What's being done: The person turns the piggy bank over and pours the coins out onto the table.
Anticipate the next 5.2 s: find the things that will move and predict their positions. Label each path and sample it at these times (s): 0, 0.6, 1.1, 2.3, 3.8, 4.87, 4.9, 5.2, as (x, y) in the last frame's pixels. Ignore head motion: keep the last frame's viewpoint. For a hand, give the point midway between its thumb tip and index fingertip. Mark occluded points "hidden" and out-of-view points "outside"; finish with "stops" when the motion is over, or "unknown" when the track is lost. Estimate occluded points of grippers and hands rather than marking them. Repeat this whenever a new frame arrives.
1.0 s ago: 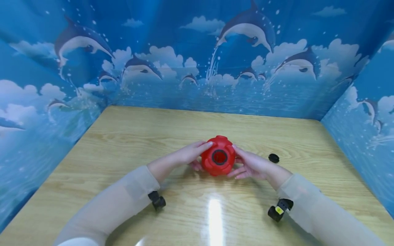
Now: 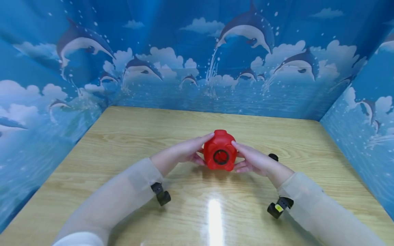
right hand: (230, 145) (231, 143) (231, 141) (230, 140) (230, 136) (230, 139) stops

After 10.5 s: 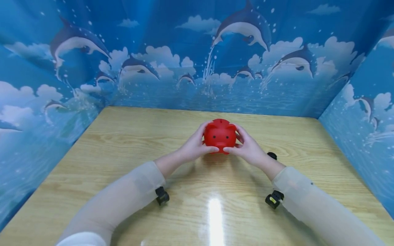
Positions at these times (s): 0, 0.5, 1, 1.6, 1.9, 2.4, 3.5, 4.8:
red piggy bank: (220, 136) (219, 135) (219, 136) (218, 138) (218, 139) (217, 139) (217, 135) (217, 127)

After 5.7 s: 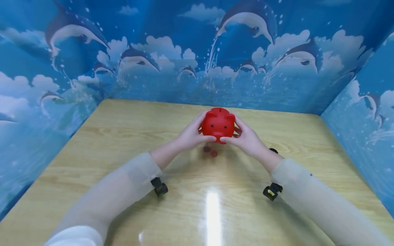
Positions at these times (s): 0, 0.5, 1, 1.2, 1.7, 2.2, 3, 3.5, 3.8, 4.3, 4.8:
red piggy bank: (219, 125) (220, 119) (220, 118) (219, 125) (220, 122) (219, 121) (219, 126) (218, 125) (220, 117) (218, 126) (219, 122)

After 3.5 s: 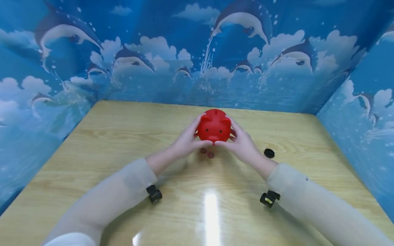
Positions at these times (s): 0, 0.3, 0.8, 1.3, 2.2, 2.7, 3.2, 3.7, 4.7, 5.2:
red piggy bank: (214, 126) (216, 118) (214, 127) (215, 123) (216, 121) (214, 127) (213, 130) (214, 128) (215, 132) (215, 133)

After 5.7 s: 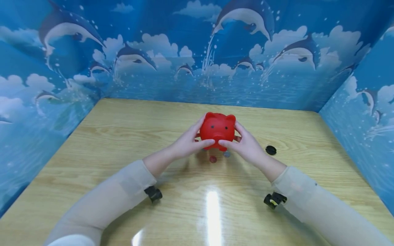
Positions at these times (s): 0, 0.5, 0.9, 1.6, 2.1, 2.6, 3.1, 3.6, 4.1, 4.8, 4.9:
red piggy bank: (217, 131) (218, 129) (217, 127) (218, 128) (219, 126) (217, 125) (215, 128) (216, 126) (217, 118) (217, 128) (217, 127)
left hand: (212, 126) (212, 124) (211, 122) (211, 122) (213, 121) (212, 121) (210, 121) (209, 122) (211, 118) (212, 122) (212, 123)
right hand: (222, 128) (222, 126) (221, 123) (222, 123) (223, 122) (221, 122) (221, 122) (221, 123) (224, 118) (223, 124) (223, 124)

